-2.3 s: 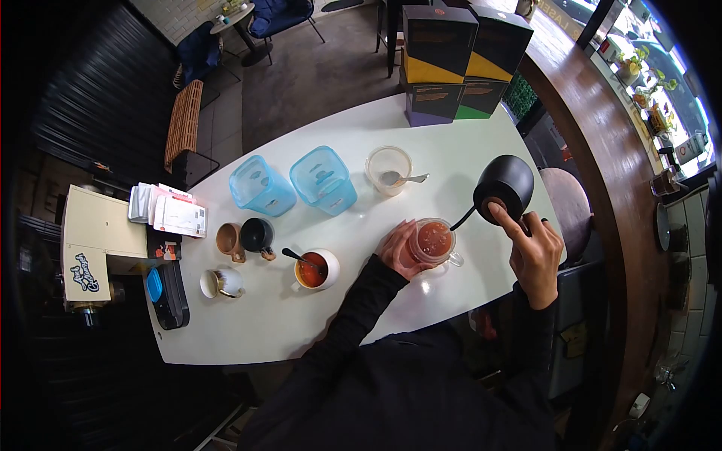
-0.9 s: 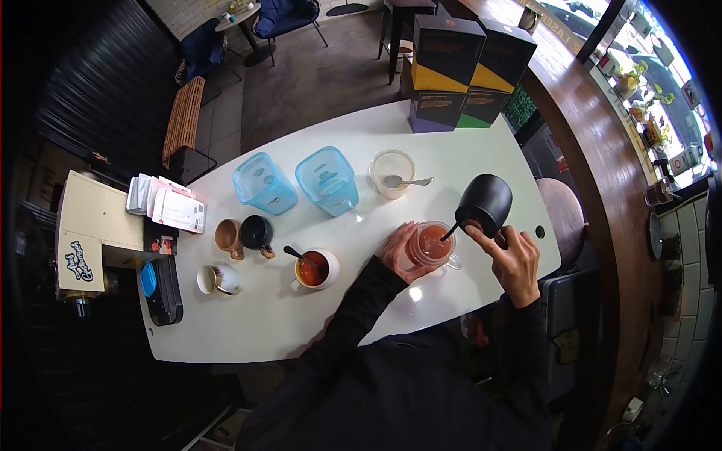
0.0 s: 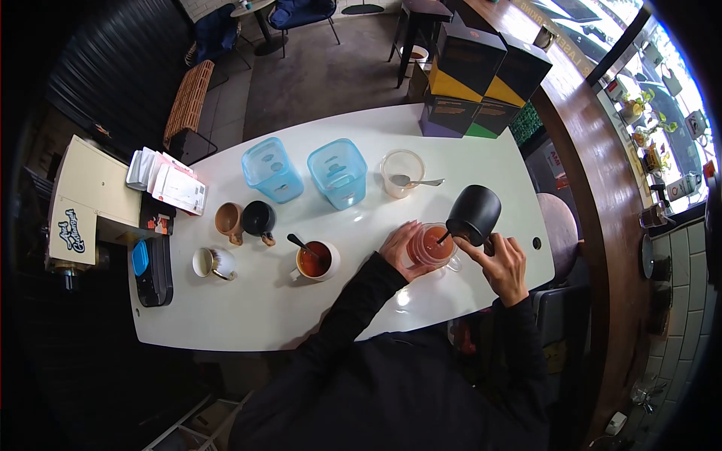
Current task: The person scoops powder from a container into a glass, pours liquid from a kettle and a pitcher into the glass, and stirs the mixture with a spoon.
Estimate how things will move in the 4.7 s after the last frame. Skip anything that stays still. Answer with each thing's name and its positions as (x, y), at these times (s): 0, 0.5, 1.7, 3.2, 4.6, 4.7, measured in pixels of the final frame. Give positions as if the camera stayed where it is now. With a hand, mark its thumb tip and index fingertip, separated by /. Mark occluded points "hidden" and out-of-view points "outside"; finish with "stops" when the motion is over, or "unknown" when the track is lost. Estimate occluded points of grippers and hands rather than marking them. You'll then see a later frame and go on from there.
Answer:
black gooseneck kettle: (474, 215) (474, 215) (482, 214) (490, 215) (508, 230) (508, 229)
right hand: (484, 244)/(456, 234) (482, 245)/(456, 237) (491, 247)/(464, 235) (498, 248)/(480, 228) (509, 247)/(526, 219) (508, 247)/(527, 219)

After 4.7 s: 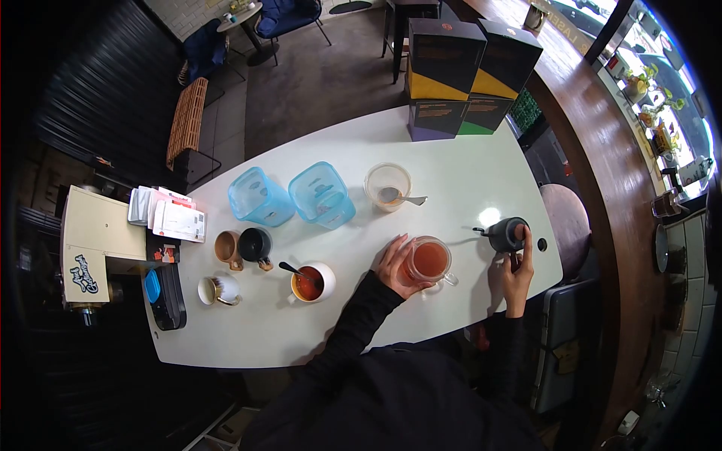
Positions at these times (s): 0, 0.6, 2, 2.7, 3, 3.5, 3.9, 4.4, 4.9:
translucent plastic pitcher: hidden hidden hidden hidden hidden (337, 271) (344, 270) (398, 330) (442, 400)
left hand: (430, 285)/(411, 235) (428, 285)/(401, 232) (414, 339)/(417, 320) (384, 370)/(388, 369) (351, 322)/(352, 327) (342, 279)/(348, 284) (343, 281)/(348, 286) (384, 339)/(382, 343) (427, 413)/(423, 416)
right hand: (509, 254)/(527, 223) (514, 256)/(542, 231) (485, 372)/(489, 367) (407, 398)/(399, 399) (388, 375)/(383, 373) (380, 365)/(377, 363) (387, 371)/(382, 369) (385, 376)/(396, 372) (418, 420)/(424, 419)

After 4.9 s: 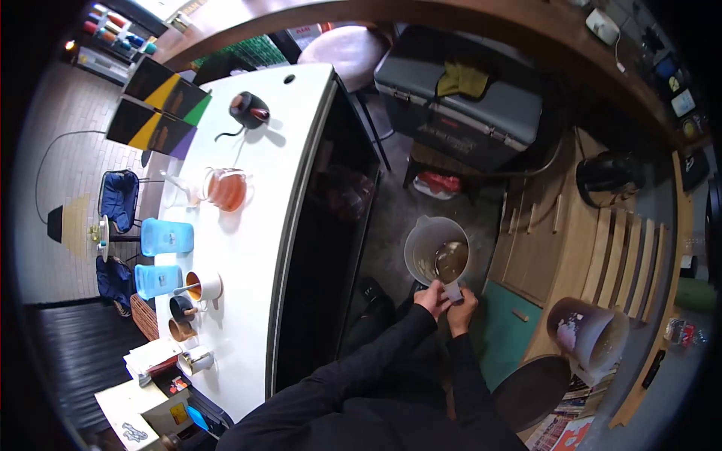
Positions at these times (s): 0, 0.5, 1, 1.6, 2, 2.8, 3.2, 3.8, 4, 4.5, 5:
translucent plastic pitcher: (437, 251) (448, 241) (362, 150) (227, 137) (215, 147) (209, 155) (200, 158) stops
left hand: (438, 277)/(443, 283) (321, 271)/(332, 251) (242, 204)/(213, 207) (231, 181)/(210, 187) (238, 185)/(213, 185) stops
right hand: (450, 292)/(454, 285) (499, 246)/(505, 255) (424, 124)/(444, 133) (238, 88)/(252, 82) (218, 106)/(229, 95) (205, 114)/(214, 103) (195, 117)/(205, 108) (193, 119)/(202, 109) (199, 120)/(207, 106) unknown

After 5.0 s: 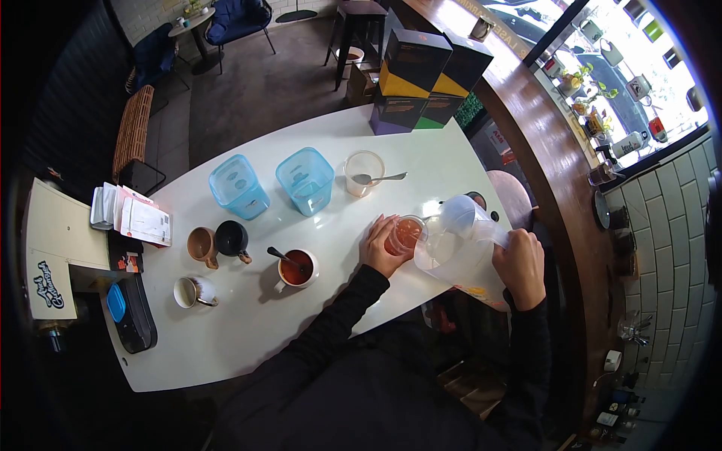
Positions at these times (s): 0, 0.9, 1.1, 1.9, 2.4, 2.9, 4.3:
translucent plastic pitcher: (461, 248) (461, 249) (461, 249) (461, 248) (461, 249) (462, 249) (474, 319)

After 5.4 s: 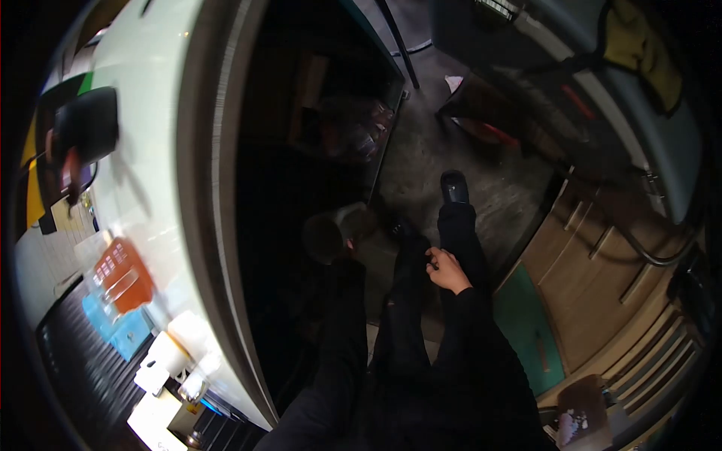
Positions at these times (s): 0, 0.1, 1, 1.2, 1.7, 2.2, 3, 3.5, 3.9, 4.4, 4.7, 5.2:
glass carafe with handle: (118, 277) (118, 277) (118, 277) (118, 277) (118, 277) (118, 277) (128, 281) (130, 299) (122, 286) stops
dark metal spoon: (156, 362) (156, 362) (156, 362) (156, 362) (156, 362) (156, 362) (156, 362) (156, 362) (156, 362) (153, 359) (141, 360) (78, 322)
left hand: (345, 246)/(350, 241) (338, 240)/(344, 236) (364, 227)/(376, 226) (406, 221)/(404, 207) (239, 385)/(241, 356) (160, 313)/(151, 287) (148, 297)/(126, 294) (140, 317)/(122, 307) (183, 392)/(177, 387) (192, 393)/(186, 386) (166, 389)/(159, 381) (147, 357)/(122, 325)
right hand: (428, 265)/(428, 251) (428, 261)/(427, 249) (437, 246)/(434, 242) (432, 250)/(423, 241) (221, 359)/(218, 349) (125, 276)/(125, 257) (94, 274)/(99, 263) (87, 327)/(88, 320) (145, 365)/(141, 358) (150, 358)/(148, 355) (124, 350)/(128, 346) (51, 315)/(60, 306)

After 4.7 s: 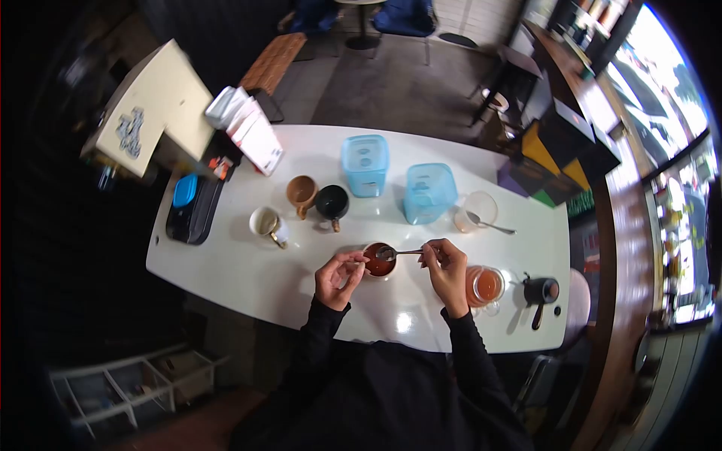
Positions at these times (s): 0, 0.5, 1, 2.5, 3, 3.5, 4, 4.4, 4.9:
dark metal spoon: (403, 253) (507, 290) (499, 286) (499, 286) (490, 289) (500, 283) (497, 289) (493, 285) (500, 281)
left hand: (361, 267)/(360, 250) (443, 301)/(453, 266) (482, 304)/(488, 260) (482, 304)/(483, 265) stops
right hand: (424, 244)/(423, 245) (532, 298)/(525, 295) (505, 292)/(506, 284) (504, 287)/(502, 286) (493, 295)/(490, 289) (502, 287)/(500, 280) (502, 289)/(501, 285) (497, 284)/(496, 281) (502, 282)/(500, 277)

